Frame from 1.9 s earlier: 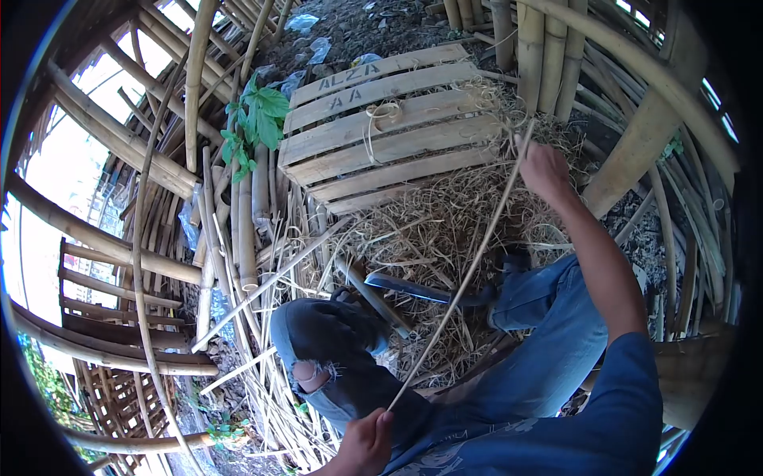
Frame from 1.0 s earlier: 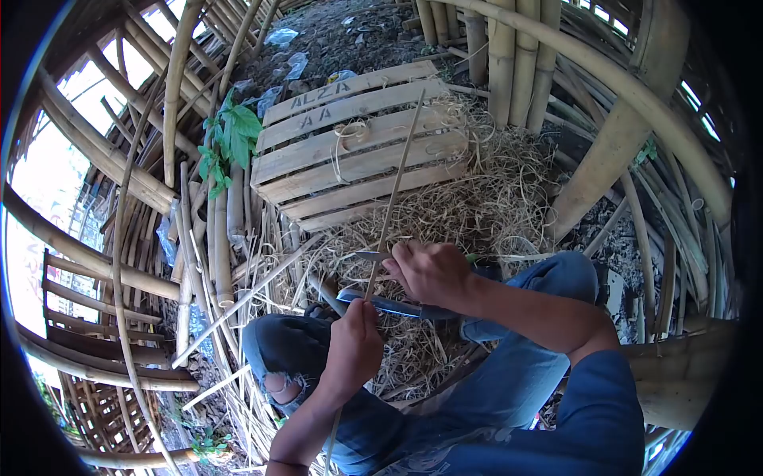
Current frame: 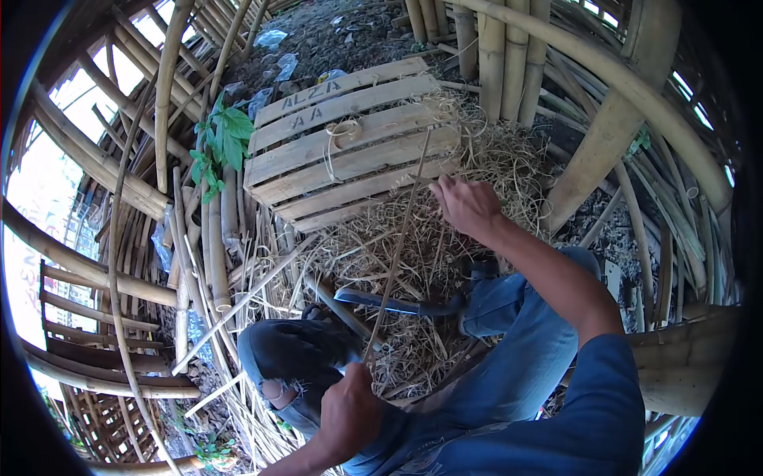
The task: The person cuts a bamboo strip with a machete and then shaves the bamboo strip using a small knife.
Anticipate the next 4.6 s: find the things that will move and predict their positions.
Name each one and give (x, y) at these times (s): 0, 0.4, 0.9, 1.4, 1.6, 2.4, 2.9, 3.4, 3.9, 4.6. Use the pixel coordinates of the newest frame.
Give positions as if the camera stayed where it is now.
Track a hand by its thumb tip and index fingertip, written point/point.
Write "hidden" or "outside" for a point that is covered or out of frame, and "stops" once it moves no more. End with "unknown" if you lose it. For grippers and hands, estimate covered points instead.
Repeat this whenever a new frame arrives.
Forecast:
long thin bamboo strip: (390, 283) (388, 298) (356, 252) (369, 236) (370, 241) (391, 255) (402, 279) (351, 281) (374, 275) (372, 271)
small knife with green handle: (433, 182) (445, 169) (463, 154) (384, 224) (385, 219) (427, 170) (449, 152) (447, 170) (388, 261) (392, 282)
left hand: (364, 379)/(364, 380) (348, 426)/(347, 418) (320, 382)/(327, 383) (367, 257)/(378, 265) (368, 260)/(379, 271) (379, 334)/(378, 337) (366, 409)/(368, 408) (344, 347)/(356, 355) (363, 323)/(381, 340) (356, 343)/(372, 367)
right hand: (434, 190)/(448, 190) (445, 178)/(458, 179) (463, 156)/(469, 174) (386, 229)/(407, 228) (389, 223)/(406, 220) (427, 173)/(443, 176) (451, 155)/(467, 166) (442, 174)/(451, 191) (388, 271)/(410, 265) (399, 275)/(420, 275)

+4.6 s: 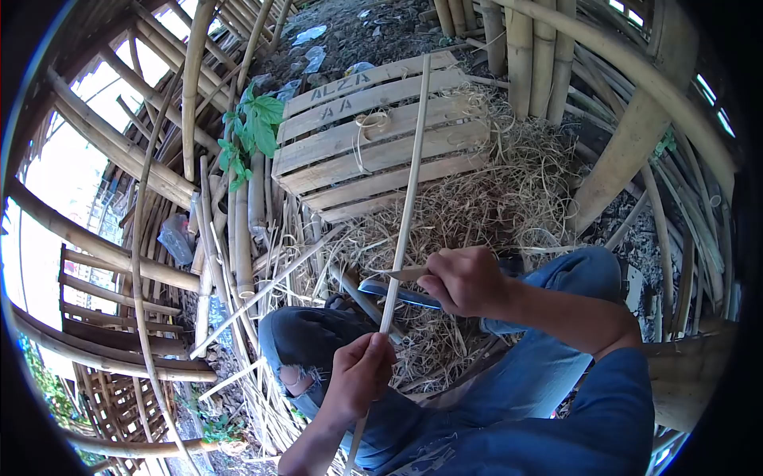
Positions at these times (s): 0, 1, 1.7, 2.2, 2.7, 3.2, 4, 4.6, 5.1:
long thin bamboo strip: (398, 262) (414, 265) (419, 273) (419, 283) (396, 265) (409, 268) (413, 265) stops
small knife with green handle: (417, 274) (449, 201) (450, 207) (487, 143) (477, 196) (453, 207) (453, 203) (456, 198) (449, 204)
left hand: (377, 334)/(392, 358) (392, 349)/(402, 375) (386, 377)/(394, 399) (374, 396)/(379, 415) (367, 378)/(377, 399) (379, 383)/(378, 396) (377, 384)/(375, 388) (377, 394)/(379, 391) (380, 394)/(382, 393)
right hand: (425, 267)/(446, 268) (451, 214)/(465, 219) (462, 196)/(476, 201) (486, 154)/(498, 161) (474, 199)/(486, 206) (450, 218)/(466, 223) (454, 210)/(474, 216) (456, 204)/(475, 211) (458, 196)/(476, 197)

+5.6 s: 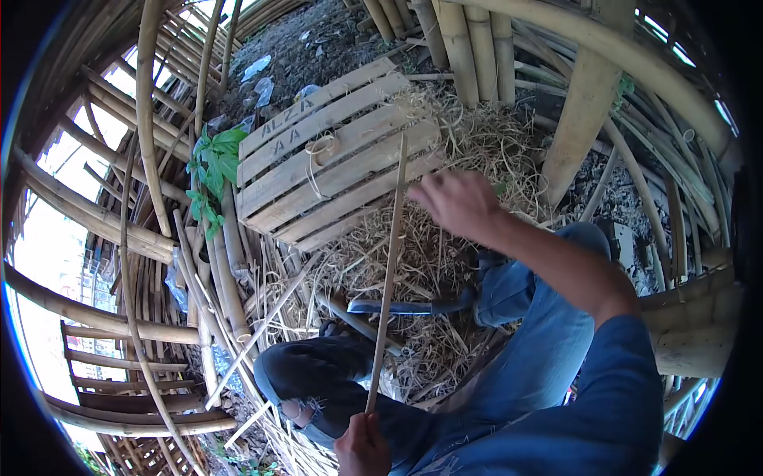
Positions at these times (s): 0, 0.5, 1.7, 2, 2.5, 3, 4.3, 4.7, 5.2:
long thin bamboo strip: (389, 288) (402, 285) (389, 279) (388, 280) (400, 280) (378, 268) (392, 276) (403, 289) (347, 272)
small knife with green handle: (415, 186) (450, 131) (417, 193) (416, 177) (437, 131) (407, 230) (422, 185) (437, 147) (445, 146)
left hand: (375, 421)/(374, 420) (373, 429)/(373, 431) (374, 417)/(376, 422) (374, 418)/(376, 421) (376, 421)/(379, 426) (368, 397)/(378, 413) (373, 412)/(380, 425) (375, 425)/(381, 439) (352, 398)/(367, 415)
right hand: (414, 185)/(436, 178) (445, 146)/(465, 149) (418, 192)/(440, 198) (421, 174)/(441, 180) (438, 138)/(462, 153) (407, 224)/(435, 230) (422, 179)/(452, 199) (433, 160)/(463, 186) (446, 160)/(466, 189)

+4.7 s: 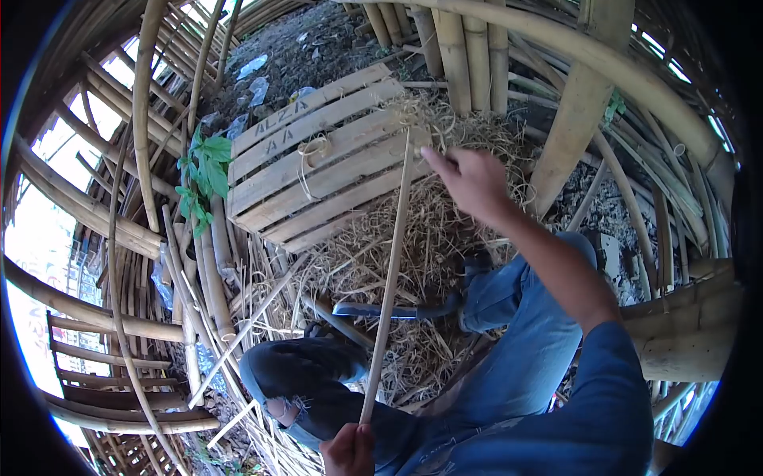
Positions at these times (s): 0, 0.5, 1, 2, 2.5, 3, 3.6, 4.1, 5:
long thin bamboo strip: (390, 292) (336, 272) (352, 271) (355, 273) (364, 279) (374, 280) (379, 290) (354, 286) (372, 279)
small knife with green handle: (429, 152) (436, 152) (374, 276) (378, 256) (388, 238) (399, 204) (409, 185) (451, 136) (382, 289)
left hand: (361, 426)/(366, 440) (338, 398)/(353, 415) (349, 387)/(366, 407) (355, 386)/(371, 405) (362, 395)/(376, 414) (365, 408)/(377, 421) (363, 424)/(370, 439) (351, 404)/(365, 421) (362, 392)/(374, 411)
right hand: (425, 165)/(452, 192) (437, 165)/(455, 195) (373, 277)/(409, 277) (378, 252)/(411, 256) (383, 237)/(417, 243) (397, 204)/(428, 211) (408, 181)/(435, 189) (441, 140)/(464, 165) (388, 295)/(399, 308)

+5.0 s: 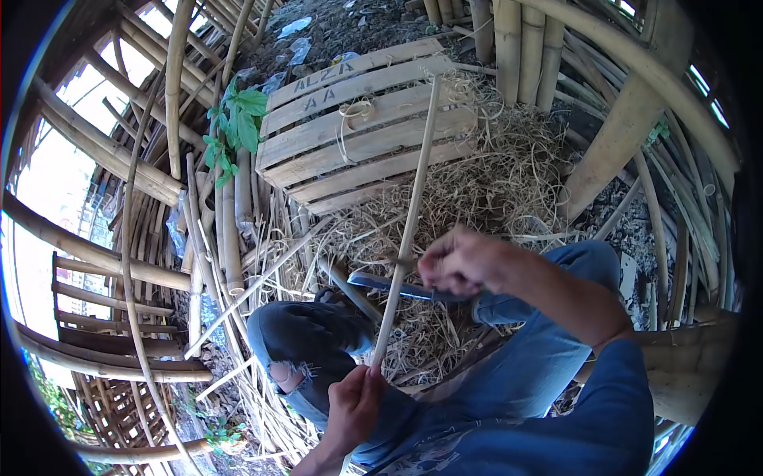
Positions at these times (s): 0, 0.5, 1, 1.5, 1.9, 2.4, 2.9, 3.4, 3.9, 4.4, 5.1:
long thin bamboo strip: (404, 252) (406, 259) (404, 259) (399, 259) (380, 245) (383, 243) (382, 234) (379, 237) (384, 241) (387, 247) (388, 246)
small knife with green handle: (416, 264) (421, 255) (424, 250) (421, 256) (405, 276) (405, 272) (399, 304) (398, 285) (400, 281) (404, 275) (409, 255)
left hand: (374, 368)/(382, 390) (376, 373)/(385, 394) (378, 375)/(386, 396) (378, 375)/(389, 394) (375, 354)/(388, 362) (377, 350)/(389, 363) (376, 341)/(389, 357) (378, 333)/(388, 345) (381, 334)/(393, 349) stops
right hand: (421, 271)/(430, 287) (430, 266)/(437, 276) (435, 270)/(440, 279) (427, 254)/(439, 272) (407, 285)/(424, 281) (408, 283)/(425, 286) (401, 308)/(423, 304) (400, 291)/(424, 285) (398, 294)/(423, 289) (404, 287)/(428, 284) (405, 275)/(428, 273)

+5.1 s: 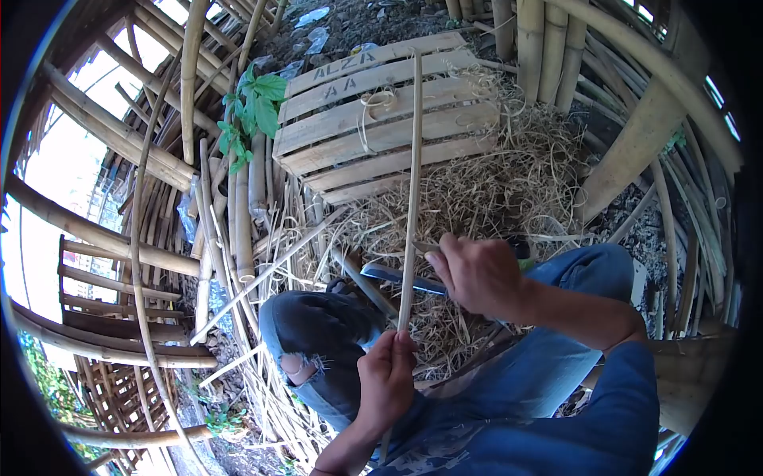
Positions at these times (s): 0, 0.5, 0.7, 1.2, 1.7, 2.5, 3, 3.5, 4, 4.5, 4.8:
long thin bamboo strip: (411, 238) (413, 244) (414, 239) (419, 242) (427, 243) (432, 251) (435, 257) (437, 269) (436, 264) (434, 240) (433, 242)
small knife with green handle: (433, 249) (434, 247) (431, 257) (436, 249) (443, 239) (462, 199) (472, 178) (490, 148) (504, 148) (418, 292) (423, 293)
left hand: (402, 332)/(414, 348) (402, 336)/(413, 352) (401, 338)/(411, 355) (402, 349)/(412, 361) (403, 357)/(413, 372) (397, 374)/(404, 388) (398, 382)/(404, 392) (387, 402)/(391, 409) (381, 401)/(386, 408) (393, 360)/(399, 374) (397, 360)/(396, 369)
right hand: (428, 269)/(450, 267) (431, 265)/(452, 265) (431, 266)/(451, 266) (434, 255)/(454, 258) (445, 233)/(466, 236) (456, 213)/(474, 216) (463, 193)/(481, 192) (484, 161)/(495, 167) (505, 144)/(510, 160) (420, 302)/(431, 319) (429, 297)/(436, 313)

